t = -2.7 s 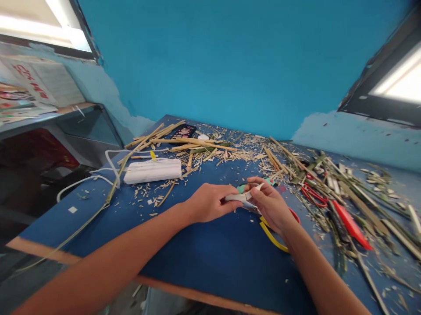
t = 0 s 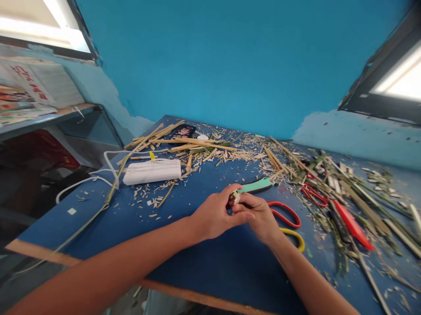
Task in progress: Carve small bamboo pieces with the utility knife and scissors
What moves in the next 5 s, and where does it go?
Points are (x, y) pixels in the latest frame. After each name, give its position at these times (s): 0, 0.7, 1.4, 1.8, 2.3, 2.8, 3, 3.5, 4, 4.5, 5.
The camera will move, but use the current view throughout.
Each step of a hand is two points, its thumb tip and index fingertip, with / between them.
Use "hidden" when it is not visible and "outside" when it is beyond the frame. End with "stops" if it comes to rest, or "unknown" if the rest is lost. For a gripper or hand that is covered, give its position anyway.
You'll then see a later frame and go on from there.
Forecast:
small pale bamboo piece: (236, 198) (237, 191) (236, 186) (234, 189) (230, 187) (231, 188) (235, 187) (232, 184) (229, 185) (229, 186) (224, 184)
left hand: (252, 219)/(243, 188) (245, 204)/(234, 186) (241, 192)/(237, 184) (239, 197)/(234, 192) (235, 191)/(230, 192) (225, 188)/(237, 179) (227, 189)/(240, 182) (231, 182)/(237, 177) (228, 181)/(232, 181) (227, 181)/(231, 181) (219, 171)/(225, 176)
right hand: (233, 207)/(232, 207) (237, 198)/(229, 195) (234, 194)/(231, 181) (233, 196)/(230, 187) (231, 191)/(224, 188) (233, 193)/(231, 194) (234, 191)/(232, 199) (233, 187)/(221, 186) (230, 190)/(220, 189) (231, 190)/(221, 190) (224, 194)/(214, 192)

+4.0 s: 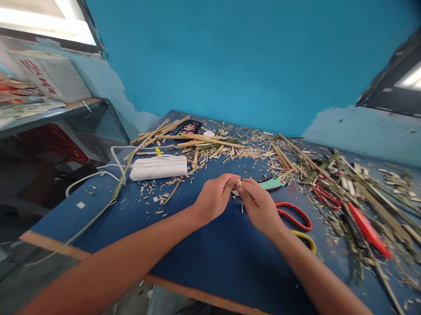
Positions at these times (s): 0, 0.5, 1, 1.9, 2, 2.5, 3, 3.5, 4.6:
small pale bamboo piece: (237, 184) (237, 184) (232, 183) (234, 187) (232, 187) (220, 200) (213, 208) (234, 193) (258, 189)
thin green bamboo strip: hidden hidden hidden hidden hidden (214, 178) (198, 177) (221, 176) (237, 195)
left hand: (236, 180)/(240, 179) (235, 179)/(239, 179) (227, 169)/(233, 174) (237, 174)/(238, 176) (234, 173)/(237, 176) (212, 153)/(218, 161) (180, 136)/(184, 143) (235, 172)/(233, 170) (254, 205)/(256, 192)
right hand: (239, 189)/(228, 187) (239, 189)/(229, 188) (232, 193)/(221, 190) (235, 194)/(228, 198) (232, 194)/(226, 199) (221, 207)/(221, 221) (215, 214)/(219, 227) (239, 194)/(231, 205) (266, 174)/(261, 174)

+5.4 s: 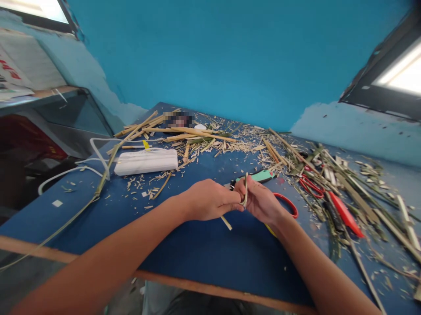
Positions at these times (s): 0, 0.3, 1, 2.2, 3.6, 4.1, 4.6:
small pale bamboo piece: (245, 194) (244, 195) (240, 190) (258, 190) (253, 182) (253, 183) (242, 181)
thin green bamboo strip: (227, 210) (223, 210) (221, 202) (218, 170) (215, 154) stops
left hand: (239, 209)/(230, 208) (237, 209)/(231, 209) (232, 198)/(227, 198) (227, 183)/(215, 174) (251, 181)/(251, 185) (249, 175)/(246, 179) (222, 152)/(217, 158)
right hand: (247, 175)/(243, 194) (246, 178)/(242, 196) (245, 174)/(239, 189) (250, 201)/(245, 198) (254, 172)/(250, 179) (252, 176)/(247, 185) (245, 178)/(246, 185)

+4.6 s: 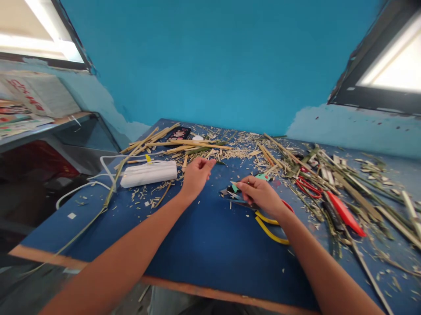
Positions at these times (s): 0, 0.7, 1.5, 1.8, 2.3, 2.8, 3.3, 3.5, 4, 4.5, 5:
small pale bamboo piece: (236, 186) (239, 183) (234, 178) (228, 169) (230, 172) (238, 187) (239, 187) (237, 189) (243, 198) (243, 191) (237, 185)
scissors with red and yellow handles: (264, 217) (264, 217) (263, 214) (275, 210) (269, 212) (267, 209) (269, 209) (267, 210) (268, 219) (274, 203) (259, 197)
left hand: (215, 160)/(212, 166) (238, 187)/(237, 182) (237, 186)/(235, 185) (229, 175)/(230, 172) (224, 174)/(233, 177) (243, 190)/(245, 192) (245, 195)/(245, 199) (245, 196)/(246, 200) (248, 206)/(245, 213) (245, 198)/(246, 200) (239, 187)/(240, 188)
right hand: (238, 183)/(241, 190) (237, 186)/(239, 192) (272, 226)/(270, 216) (278, 222)/(287, 215) (260, 228)/(273, 205) (261, 224)/(273, 198) (261, 224)/(274, 195) (261, 225)/(273, 196) (265, 229)/(268, 207) (265, 213)/(275, 191) (252, 208)/(264, 186)

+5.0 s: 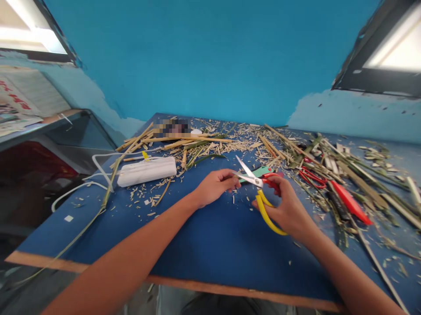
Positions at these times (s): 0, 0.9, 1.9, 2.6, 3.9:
small pale bamboo piece: (239, 179) (204, 152) (206, 147) (213, 152) (218, 156)
scissors with red and yellow handles: (263, 190) (260, 171) (319, 155) (292, 187) (244, 178)
mint green utility knife: (256, 173) (256, 173) (299, 150) (278, 177) (283, 190)
left hand: (241, 181)/(243, 182) (205, 151)/(206, 152) (209, 151)/(209, 154) (217, 156)/(219, 155) (223, 159)/(219, 154)
right hand: (256, 202)/(267, 179) (261, 180)/(261, 165) (303, 166)/(313, 154) (285, 197)/(291, 185) (243, 184)/(249, 172)

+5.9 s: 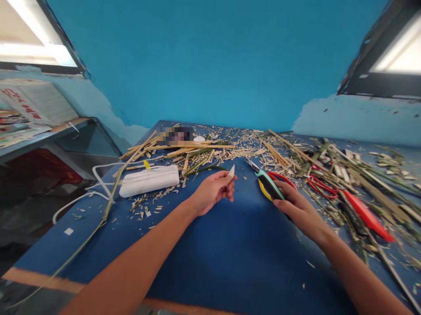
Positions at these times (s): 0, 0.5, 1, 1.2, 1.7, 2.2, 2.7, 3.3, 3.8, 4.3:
small pale bamboo piece: (231, 173) (236, 175) (237, 175) (236, 177) (239, 177) (242, 178) (241, 180) (243, 186) stops
mint green utility knife: (270, 186) (262, 196) (264, 197) (263, 198) (264, 197) (264, 197) (260, 194) (259, 199) stops
left hand: (234, 176)/(236, 180) (238, 180)/(236, 188) (238, 180)/(236, 186) (235, 176)/(235, 185) (238, 180)/(237, 185) (241, 183)/(241, 187) (241, 185)/(240, 190) (241, 196)/(245, 193) (250, 194)/(240, 201) (247, 192)/(240, 201)
right hand: (272, 199)/(266, 184) (264, 207)/(260, 191) (265, 208)/(260, 191) (265, 209)/(259, 192) (265, 209)/(260, 192) (266, 207)/(260, 192) (262, 203)/(258, 191) (261, 207)/(256, 197) (257, 204)/(257, 195) (253, 203)/(256, 195)

